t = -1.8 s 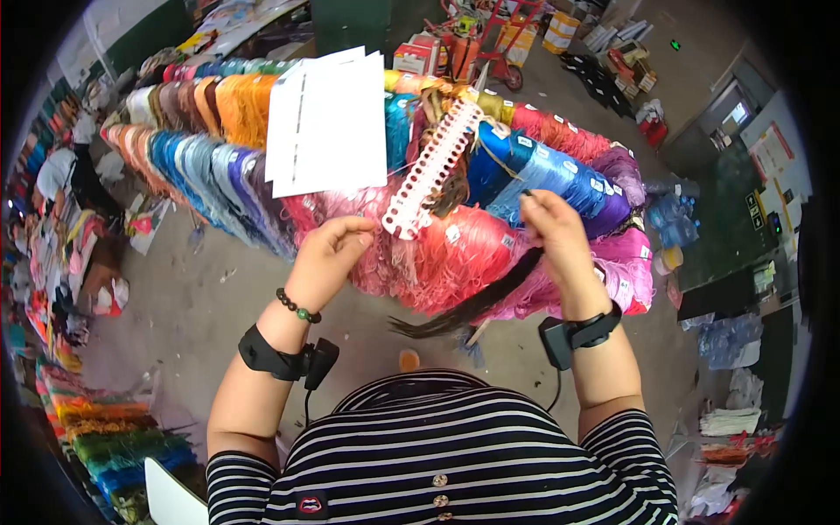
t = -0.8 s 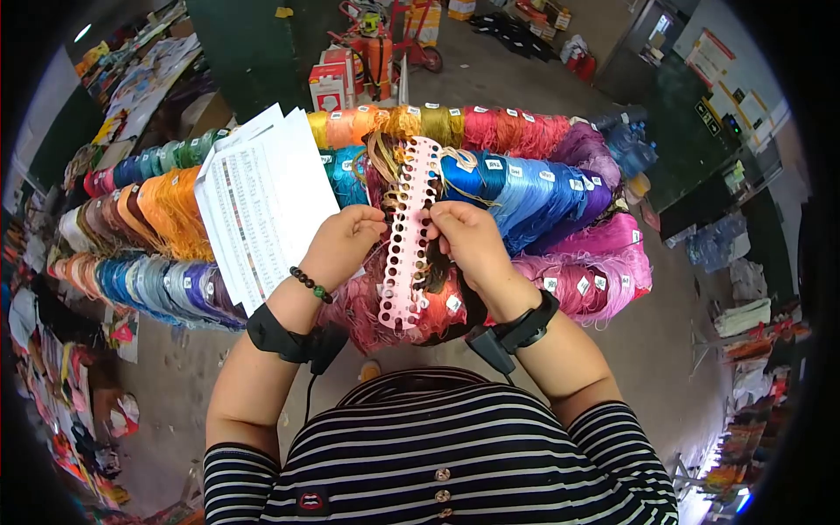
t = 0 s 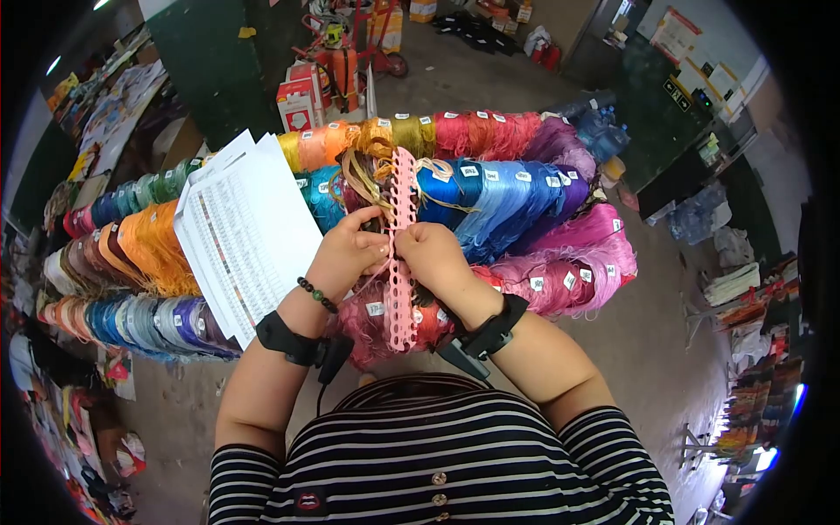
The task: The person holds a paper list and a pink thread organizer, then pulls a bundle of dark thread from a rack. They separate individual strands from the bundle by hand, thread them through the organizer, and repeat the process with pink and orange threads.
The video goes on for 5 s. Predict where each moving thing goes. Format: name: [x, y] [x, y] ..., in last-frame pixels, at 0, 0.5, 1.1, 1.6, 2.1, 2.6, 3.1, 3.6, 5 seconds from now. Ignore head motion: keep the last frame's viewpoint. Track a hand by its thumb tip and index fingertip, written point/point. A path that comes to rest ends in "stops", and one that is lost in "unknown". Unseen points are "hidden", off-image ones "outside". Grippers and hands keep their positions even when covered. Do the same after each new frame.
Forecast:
dark thread bundle: [429, 297] [440, 299] [435, 302] [388, 252] [375, 250] [379, 252] [376, 248] [386, 258] [366, 254]
left hand: [386, 248]/[381, 215] [379, 248]/[373, 217] [372, 251]/[371, 221] [338, 236]/[332, 219] [327, 225]/[327, 213] [340, 240]/[333, 226] [329, 229]/[333, 206] [334, 235]/[339, 214] [331, 244]/[329, 218]
right hand: [399, 235]/[401, 258] [390, 244]/[397, 243] [386, 253]/[399, 248] [386, 274]/[402, 249] [386, 273]/[402, 248] [385, 274]/[401, 247] [388, 266]/[401, 241] [387, 269]/[398, 242] [387, 273]/[397, 247]

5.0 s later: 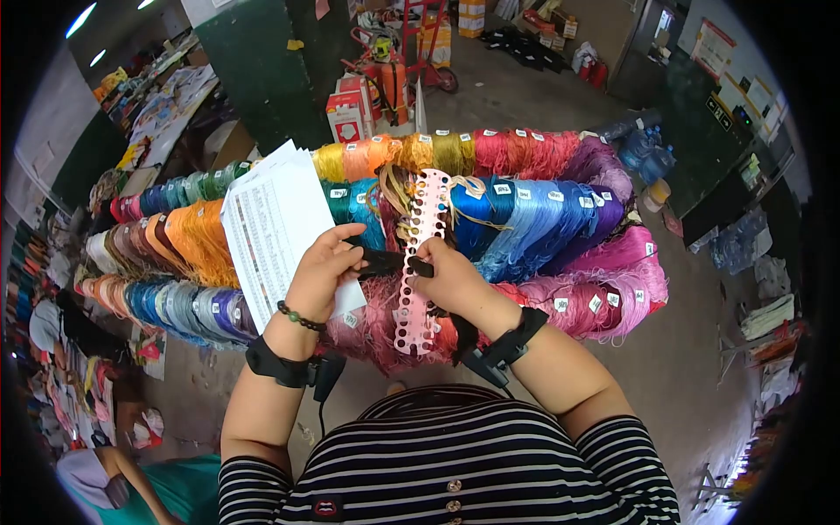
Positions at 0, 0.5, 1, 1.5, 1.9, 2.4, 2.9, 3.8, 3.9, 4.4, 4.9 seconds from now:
dark thread bundle: [394, 262] [422, 278] [438, 292] [429, 287] [403, 266] [346, 253] [330, 269] [299, 301] [293, 303] [321, 292] [320, 293]
left hand: [360, 251]/[361, 226] [404, 276]/[405, 227] [409, 274]/[410, 237] [379, 262]/[388, 221] [347, 247]/[355, 205] [267, 234]/[269, 203] [250, 265]/[241, 230] [384, 284]/[382, 244] [377, 280]/[376, 239] [416, 293]/[385, 231] [417, 289]/[389, 233]
right hand: [413, 282]/[425, 259] [424, 274]/[418, 268] [426, 271]/[429, 278] [422, 276]/[426, 283] [422, 278]/[426, 285] [420, 276]/[426, 285] [420, 276]/[425, 286] [405, 262]/[392, 266] [405, 274]/[396, 275] [418, 260]/[419, 253] [422, 269]/[423, 255]

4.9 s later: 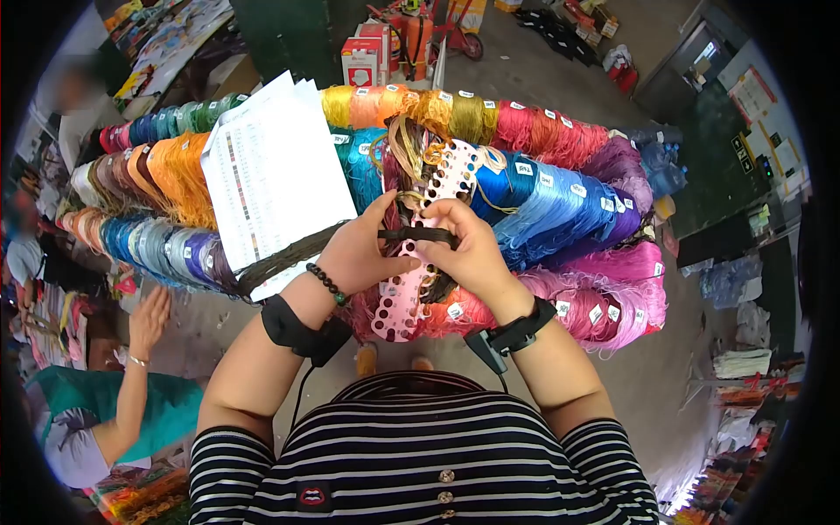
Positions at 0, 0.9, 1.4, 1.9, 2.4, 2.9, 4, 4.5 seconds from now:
pink thread organizer: [424, 240] [431, 243] [455, 241] [474, 266] [615, 195] [426, 229] stops
dark thread bundle: [302, 251] [294, 219] [412, 237] [407, 282] [465, 258] [406, 336] stops
left hand: [412, 265]/[391, 195] [383, 231]/[388, 219] [415, 235]/[417, 241] [432, 320]/[431, 307] [350, 384]/[347, 355] [307, 372]/[294, 348] [243, 289]/[242, 279] [242, 281]/[240, 272]
right hand: [423, 243]/[427, 227] [419, 254]/[431, 218] [466, 234]/[470, 215] [487, 255]/[484, 223] [635, 168]/[613, 146] [435, 223]/[440, 207] [445, 280]/[460, 244] [445, 280]/[457, 252]

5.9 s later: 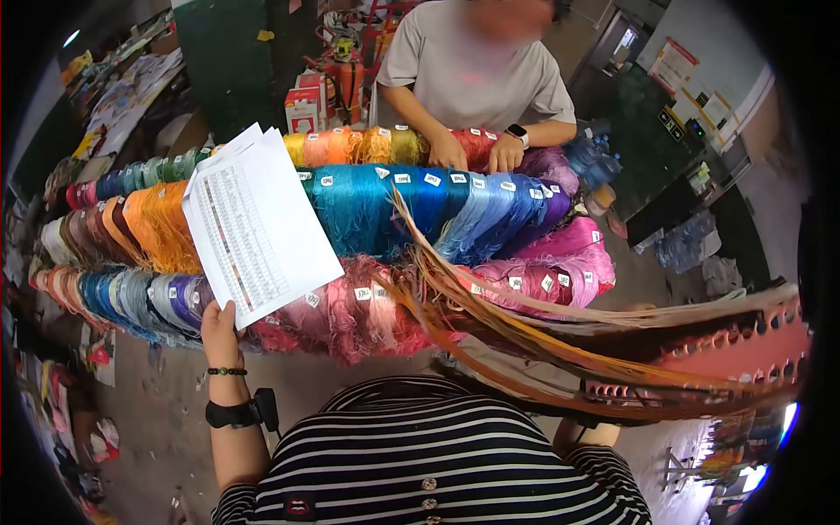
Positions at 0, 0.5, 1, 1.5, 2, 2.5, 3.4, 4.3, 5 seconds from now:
pink thread organizer: [715, 357] [387, 226] [373, 240] [376, 239] [373, 239] [374, 237] [345, 231] stops
dark thread bundle: [551, 341] [413, 351] [394, 340] [393, 339] [390, 338] [395, 344] [347, 346] stops
left hand: [229, 301]/[231, 301] [222, 292]/[224, 287] [218, 291]/[224, 290] [222, 292]/[225, 288] [218, 294]/[225, 289] [219, 297]/[225, 286] [218, 295]/[224, 286] [208, 295]/[215, 280] [212, 232]/[198, 205]
right hand: [629, 351]/[609, 340] [395, 243]/[389, 239] [382, 254]/[394, 250] [387, 255]/[391, 249] [385, 255]/[394, 251] [384, 255]/[390, 247] [308, 290]/[297, 277] [300, 284]/[284, 269] [284, 253]/[299, 252]

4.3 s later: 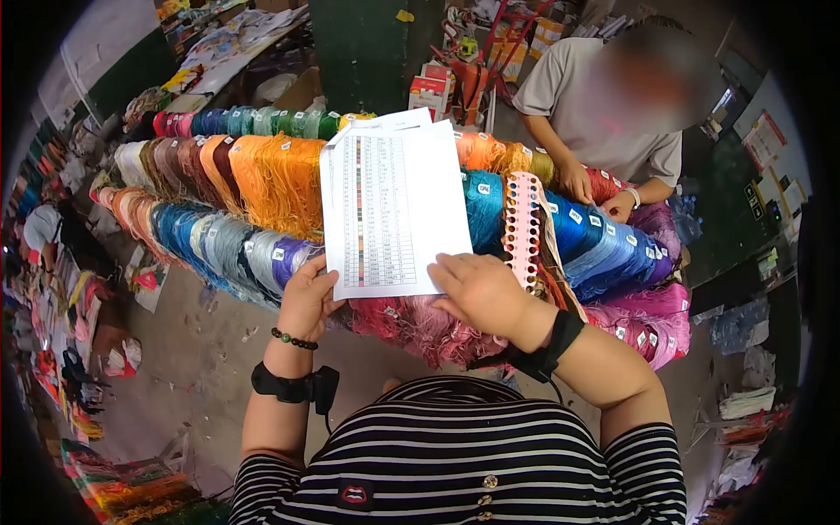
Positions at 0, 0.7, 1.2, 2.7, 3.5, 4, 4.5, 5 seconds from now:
pink thread organizer: [521, 247] [521, 247] [521, 247] [521, 247] [521, 247] [526, 263] [572, 265] [757, 272]
dark thread bundle: [490, 361] [490, 361] hidden hidden hidden [509, 369] [531, 340] [646, 350]
white paper list: [395, 207] [394, 211] [392, 228] [450, 271] [425, 270] [407, 260] [362, 228] [315, 197]
left hand: [337, 273]/[345, 257] [346, 205]/[333, 171] [367, 230]/[341, 162] [345, 264]/[353, 246] [339, 246]/[333, 224] [344, 238]/[356, 228] [290, 216]/[298, 208] [251, 168]/[262, 163]
right hand: [454, 290]/[442, 271] [460, 259]/[473, 261] [545, 300]/[556, 278] [476, 267]/[464, 246] [493, 264]/[480, 267] [533, 250]/[554, 232] [591, 290]/[592, 294] [763, 245]/[748, 232]

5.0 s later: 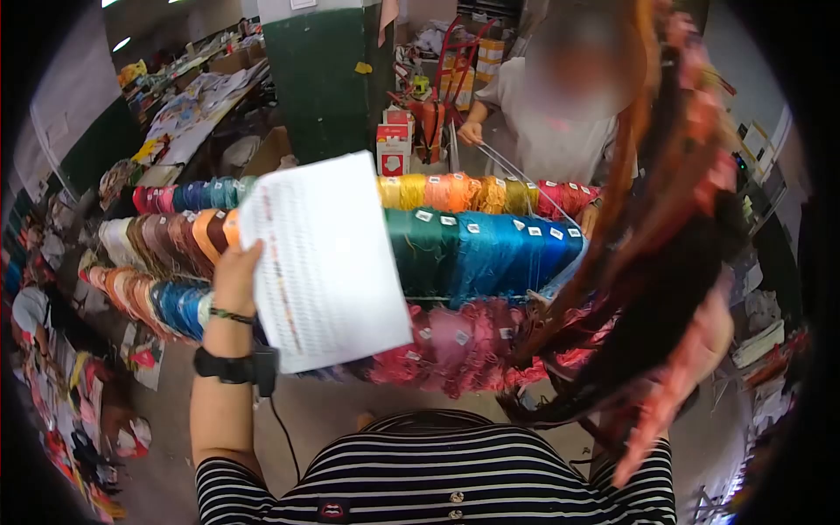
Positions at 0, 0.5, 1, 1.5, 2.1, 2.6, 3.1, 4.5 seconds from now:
pink thread organizer: [696, 262] [362, 256] stops
white paper list: [325, 262] [308, 255] [303, 252] [313, 243] [329, 247] [337, 245] [333, 245] [327, 244]
left hand: [260, 243]/[268, 236] [274, 230]/[281, 229] [218, 256]/[221, 244] [260, 289]/[262, 275] [294, 320]/[295, 308] [312, 317]/[314, 306] [311, 321]/[312, 311] [321, 320]/[325, 313]
right hand: [698, 244]/[689, 237] [367, 274]/[377, 280] [646, 338]/[646, 331] [591, 358]/[593, 352] [576, 357]/[585, 345] [583, 350]/[585, 349] [590, 351]/[592, 349] [562, 344]/[563, 341]

